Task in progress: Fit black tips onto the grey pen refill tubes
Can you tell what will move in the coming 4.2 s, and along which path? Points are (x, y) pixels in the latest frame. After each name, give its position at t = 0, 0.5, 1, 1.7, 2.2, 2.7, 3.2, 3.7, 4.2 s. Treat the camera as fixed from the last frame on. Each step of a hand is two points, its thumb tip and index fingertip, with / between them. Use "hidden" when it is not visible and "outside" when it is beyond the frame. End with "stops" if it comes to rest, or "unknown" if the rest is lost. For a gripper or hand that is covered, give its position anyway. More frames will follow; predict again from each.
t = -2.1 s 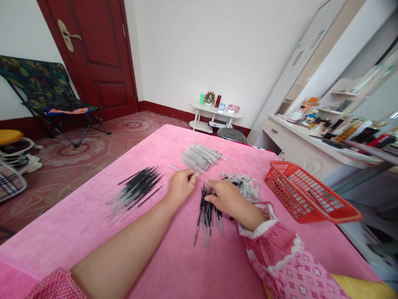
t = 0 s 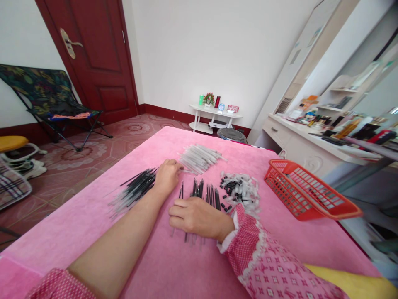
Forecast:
translucent grey pen tube: (183, 169) (183, 167) (187, 163) (190, 166) (192, 169) (194, 170) (198, 172) (200, 174) (200, 174)
black-tipped ink refill: (177, 205) (179, 204) (232, 155) (223, 159) (223, 172) (220, 176) (219, 170) (213, 173) (209, 174)
left hand: (180, 171)/(184, 170) (178, 169)/(185, 167) (189, 167)/(193, 163) (191, 169)/(196, 166) (193, 171)/(197, 168) (194, 173)/(200, 169) (195, 176)/(204, 172) stops
right hand: (175, 223)/(179, 223) (177, 220)/(177, 221) (242, 155)/(242, 153) (231, 158)/(232, 156) (221, 176)/(219, 173) (222, 181)/(218, 179) (217, 172)/(217, 169) (216, 174)/(215, 171) (216, 170)/(216, 177)

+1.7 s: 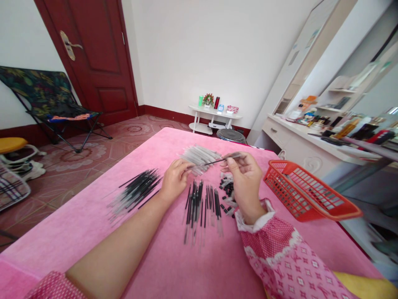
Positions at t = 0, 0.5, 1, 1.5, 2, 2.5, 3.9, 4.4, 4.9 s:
translucent grey pen tube: (189, 167) (192, 170) (194, 171) (198, 173) stops
black-tipped ink refill: (223, 160) (223, 173) (219, 177) (218, 171) (213, 174) (209, 176) stops
left hand: (190, 170)/(195, 167) (193, 173)/(197, 169) (194, 174)/(199, 171) (195, 177)/(203, 173) (195, 179)/(205, 174) (195, 179)/(206, 174) (197, 179)/(208, 175) (196, 176)/(205, 172) (195, 179)/(208, 174)
right hand: (230, 159)/(231, 157) (221, 177)/(219, 174) (221, 182)/(217, 181) (217, 173)/(217, 170) (215, 175)/(214, 172) (215, 171)/(216, 178) (215, 172)/(217, 180) (218, 171)/(218, 173) (215, 172)/(218, 181)

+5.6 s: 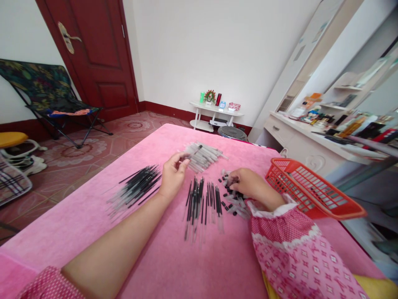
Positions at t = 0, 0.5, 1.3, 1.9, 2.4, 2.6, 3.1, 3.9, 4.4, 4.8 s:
translucent grey pen tube: (185, 158) (179, 159) (184, 162) (192, 168) (192, 169) (193, 168) (196, 169) (311, 166) (300, 180) hidden
translucent pen cap with black end: (231, 183) (229, 190) (220, 168) (214, 173) (214, 176) (213, 177) (210, 179) hidden hidden hidden
left hand: (189, 160)/(191, 154) (187, 159)/(182, 158) (190, 159)/(188, 161) (196, 164)/(194, 163) (200, 167)/(194, 166) (202, 168)/(194, 167) (205, 170)/(202, 168) (191, 161)/(199, 166) (191, 161)/(200, 168) (194, 163)/(201, 169)
right hand: (233, 187)/(230, 188) (236, 196)/(229, 194) (218, 174)/(213, 172) (213, 175)/(209, 171) (213, 176)/(210, 175) (212, 176)/(210, 177) (211, 181)/(211, 183) (313, 178)/(317, 180) (297, 187)/(295, 185) (296, 193)/(291, 192)

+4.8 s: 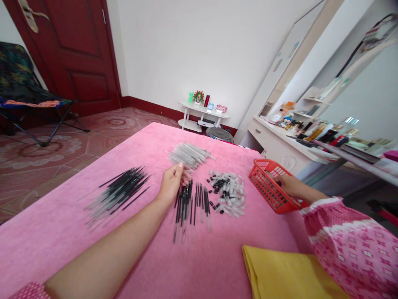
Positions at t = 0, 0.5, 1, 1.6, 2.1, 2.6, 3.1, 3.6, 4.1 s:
translucent grey pen tube: hidden hidden hidden (186, 172) (186, 168) (182, 165) (170, 163) (177, 160) (176, 161)
left hand: (184, 164)/(190, 170) (178, 161)/(184, 167) (174, 160)/(182, 165) (175, 160)/(180, 165) (176, 160)/(181, 166) (183, 162)/(184, 165) (169, 157)/(169, 159) (175, 156)/(177, 157) (176, 158)/(176, 158)
right hand: (274, 190)/(269, 189) (223, 167)/(222, 169) (192, 178)/(185, 176) (194, 175)/(189, 176) (199, 175)/(196, 175) (195, 170)/(194, 169) (174, 202)/(171, 207) (177, 204)/(176, 210) (182, 206)/(178, 215)

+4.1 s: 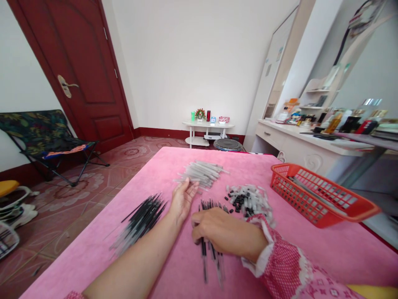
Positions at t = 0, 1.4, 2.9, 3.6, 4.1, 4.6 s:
translucent grey pen tube: (190, 184) (191, 183) (201, 185) stops
black-tipped ink refill: (200, 221) (222, 171) (216, 183) (213, 186) stops
left hand: (189, 180)/(189, 180) (192, 182)/(192, 181) (202, 185)/(200, 182) stops
right hand: (204, 234)/(202, 245) (230, 169)/(230, 168) (217, 188)/(216, 184) (216, 182)/(217, 190) (216, 182)/(218, 190) (214, 185)/(216, 189)

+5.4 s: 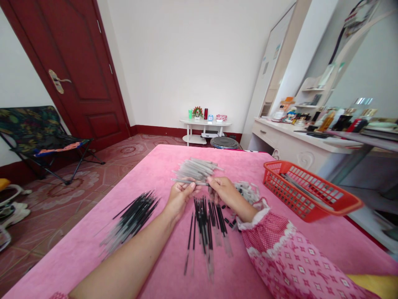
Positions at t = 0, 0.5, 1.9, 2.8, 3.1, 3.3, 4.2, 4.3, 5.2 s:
translucent grey pen tube: (195, 184) (189, 183) (192, 186) (200, 184) (201, 185) (201, 184) (202, 189) (203, 188) (227, 176)
translucent pen cap with black end: hidden hidden (215, 172) (218, 171) (216, 174) (217, 175) (220, 182) (220, 181) hidden
left hand: (196, 184)/(194, 180) (193, 181)/(191, 179) (193, 180)/(196, 181) (199, 184)/(205, 188) (199, 185)/(204, 190) (202, 186)/(205, 188) (203, 194)/(206, 190) (203, 193)/(206, 191) (205, 193)/(201, 176)
right hand: (206, 179)/(209, 192) (220, 178)/(219, 183) (214, 175)/(214, 173) (219, 173)/(218, 171) (216, 176)/(215, 175) (216, 177)/(216, 177) (216, 182)/(218, 185) (216, 182)/(218, 186) (236, 180)/(236, 181)

